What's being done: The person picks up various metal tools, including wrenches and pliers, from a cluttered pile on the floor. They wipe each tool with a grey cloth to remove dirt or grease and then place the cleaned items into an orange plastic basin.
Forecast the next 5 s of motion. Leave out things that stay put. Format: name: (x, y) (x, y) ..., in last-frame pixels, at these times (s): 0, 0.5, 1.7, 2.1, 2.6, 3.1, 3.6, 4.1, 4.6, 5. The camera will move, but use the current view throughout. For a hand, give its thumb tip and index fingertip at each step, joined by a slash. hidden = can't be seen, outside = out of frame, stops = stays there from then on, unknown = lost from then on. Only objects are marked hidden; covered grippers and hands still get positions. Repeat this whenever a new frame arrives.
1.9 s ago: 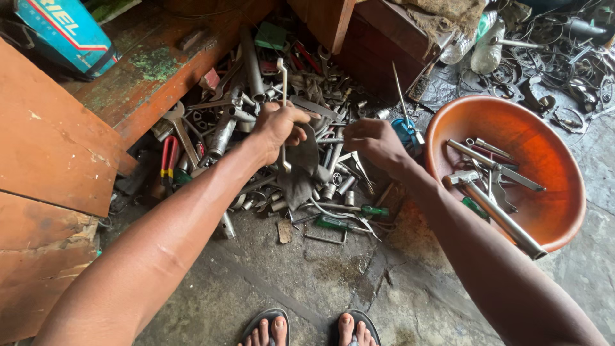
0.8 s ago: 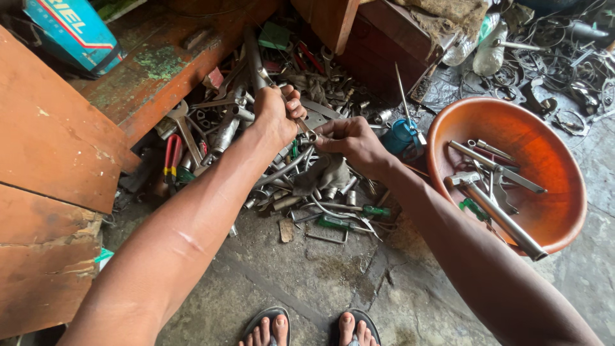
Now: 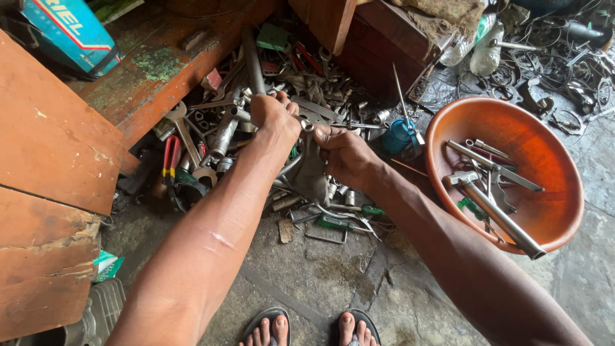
grey cloth: (310, 171) (309, 175) (316, 177) (303, 166) (324, 180) (340, 176) (335, 179) (337, 177) (336, 172) (337, 165)
offset ring wrench: (288, 115) (281, 116) (278, 120) (268, 95) (289, 127) (295, 143) (309, 147) (312, 142) (320, 141) (322, 142)
left hand: (269, 99)/(273, 96) (261, 104)/(268, 99) (253, 104)/(268, 103) (267, 83)/(275, 78) (277, 106)/(284, 107) (299, 122)/(307, 141) (314, 130)/(313, 159) (322, 134)/(318, 151) (325, 132)/(312, 156) (327, 133)/(322, 155)
right hand: (318, 133)/(313, 134) (310, 136)/(309, 127) (311, 134)/(310, 137) (322, 103)/(322, 108) (333, 164)/(330, 161) (339, 151)/(339, 158) (337, 126)/(341, 135) (328, 132)/(324, 138) (339, 122)/(323, 120) (345, 120)/(338, 114)

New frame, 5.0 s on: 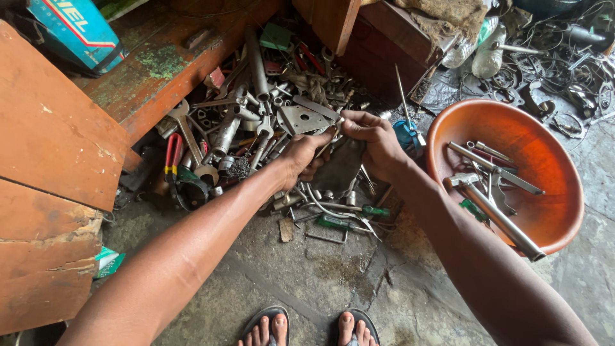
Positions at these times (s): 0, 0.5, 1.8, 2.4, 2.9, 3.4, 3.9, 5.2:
grey cloth: (339, 167) (331, 168) (339, 170) (334, 178) (330, 185) (309, 160) (302, 142) (296, 156)
offset ring wrench: (325, 144) (324, 133) (326, 136) (402, 152) (448, 170) stops
left hand: (330, 135)/(324, 157) (322, 127)/(307, 153) (330, 144)/(314, 156) (412, 104)/(401, 127) (325, 141)/(315, 145) (296, 152)/(302, 146) (284, 124)/(298, 128) (303, 137)/(316, 147)
right hand: (348, 122)/(341, 116) (338, 129)/(331, 124) (345, 148)/(352, 151) (315, 196)/(321, 190) (329, 171)/(337, 161) (330, 155)/(328, 147) (356, 122)/(351, 127) (349, 112)/(344, 112)

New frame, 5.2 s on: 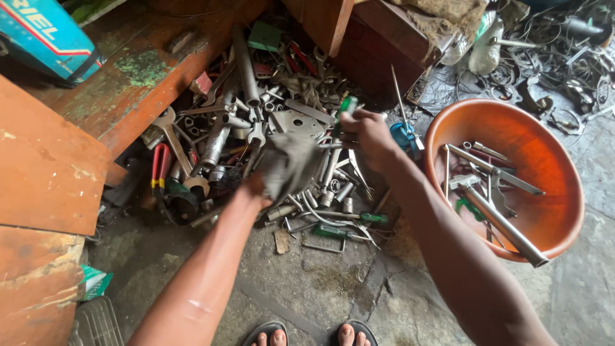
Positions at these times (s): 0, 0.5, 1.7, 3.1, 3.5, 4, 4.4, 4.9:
grey cloth: (288, 163) (306, 199) (302, 204) (246, 139) (259, 143) (239, 148) (281, 164) (261, 157)
green-handled screwdriver: (344, 115) (325, 132) (338, 121) (270, 176) (278, 179) (278, 182) (289, 170) (303, 155)
left hand: (295, 143)/(309, 154) (303, 167)/(321, 184) (305, 181)/(314, 194) (219, 114)/(238, 120) (236, 123)/(252, 133) (219, 123)/(238, 128) (280, 159)/(283, 159) (259, 136)/(274, 134)
right hand: (343, 115)/(338, 115) (326, 124)/(321, 124) (333, 119)/(321, 124) (283, 173)/(275, 190) (283, 171)/(282, 194) (288, 183)/(287, 193) (310, 177)/(303, 174) (321, 161)/(311, 175)

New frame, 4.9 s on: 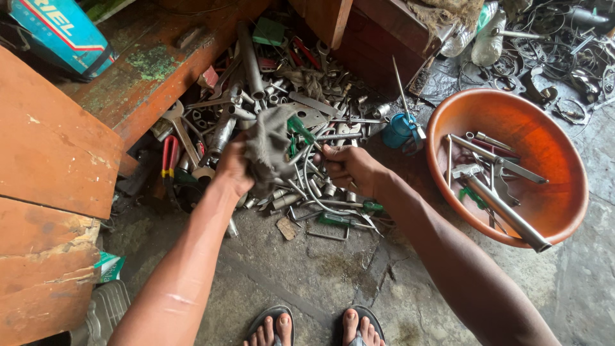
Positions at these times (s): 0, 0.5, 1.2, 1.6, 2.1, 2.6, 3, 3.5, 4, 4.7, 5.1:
grey cloth: (269, 144) (230, 148) (227, 127) (237, 132) (248, 149) (283, 159) (279, 163) (281, 162) (282, 159) (260, 152) (284, 168)
green-handled screwdriver: (307, 137) (352, 117) (504, 172) stops
small dark metal socket tube: hidden (331, 157) (331, 157) (330, 156) (329, 154) (319, 135) (297, 141) (300, 143) (295, 151) (316, 144) (297, 157)
left hand: (267, 125)/(281, 123) (206, 129)/(234, 125) (185, 125)/(195, 105) (205, 118)/(232, 104) (216, 127)/(244, 125) (277, 127)/(294, 140) (272, 127)/(285, 130) (266, 135)/(277, 135) (263, 140)/(272, 139) (249, 124)/(259, 133) (268, 141)/(279, 148)
right hand: (327, 149)/(318, 163) (359, 132)/(349, 137) (388, 138)/(382, 135) (331, 171)/(321, 156) (329, 158)/(332, 150) (310, 148)/(314, 135) (291, 157)/(295, 140) (292, 152)/(298, 145) (299, 160)/(300, 158) (328, 147)/(328, 142) (295, 162)/(306, 142)

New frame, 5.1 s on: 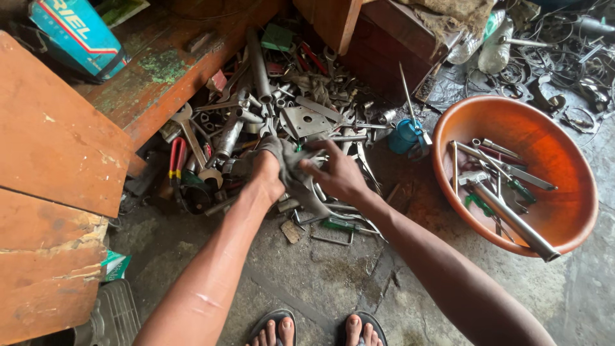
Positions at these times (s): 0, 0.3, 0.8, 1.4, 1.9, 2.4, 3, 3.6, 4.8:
grey cloth: (291, 171) (291, 170) (303, 155) (284, 152) (291, 154) (288, 154) (285, 163) (311, 172) (299, 176)
small dark metal socket tube: (306, 161) (306, 161) (305, 163) (305, 167) hidden hidden (297, 162) hidden (351, 131)
left hand: (276, 144)/(287, 151) (281, 138)/(295, 143) (287, 135)/(303, 143) (280, 134)/(291, 139) (282, 123)/(297, 129) (280, 133)/(297, 138) (284, 144)/(300, 149) (328, 161)/(343, 187) (299, 158)/(302, 163)
right hand: (303, 166)/(314, 146) (313, 160)/(310, 155) (344, 126)/(333, 134) (296, 173)/(293, 170) (315, 167)/(313, 166) (302, 166)/(299, 161) (300, 169)/(301, 164) (365, 116)/(346, 109) (363, 120)/(351, 124)

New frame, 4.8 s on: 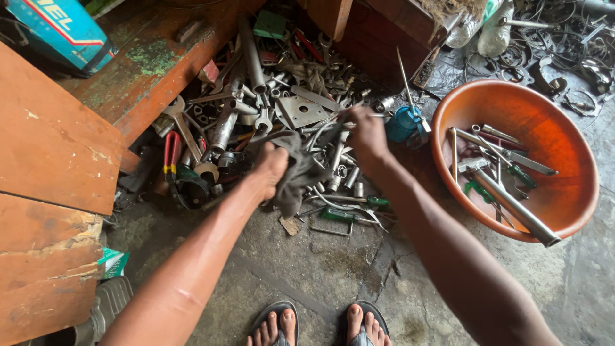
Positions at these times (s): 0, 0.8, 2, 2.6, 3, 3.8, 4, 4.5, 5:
grey cloth: (293, 168) (273, 150) (304, 107) (321, 104) (322, 99) (363, 7) (338, 64) (343, 117) (312, 104)
small dark metal socket tube: (346, 120) (441, 139) hidden hidden hidden hidden hidden hidden hidden
silver locking pliers: (359, 151) (359, 151) (384, 133) (393, 117) (393, 126) (385, 110) (395, 97) (331, 109) (320, 107)
left hand: (293, 150)/(296, 154) (265, 117)/(281, 125) (297, 69)/(310, 85) (318, 66)/(331, 83) (327, 64)/(339, 83) outside (326, 11)/(349, 46) (326, 102)/(336, 106) (318, 87)/(321, 98)
right hand: (357, 109)/(345, 113) (439, 138)/(439, 134) (382, 138)/(361, 141) (393, 143)/(389, 153) (376, 152)/(372, 157) (370, 143)/(387, 125) (378, 137)/(406, 115) (317, 137)/(341, 109) (325, 143)/(336, 134)

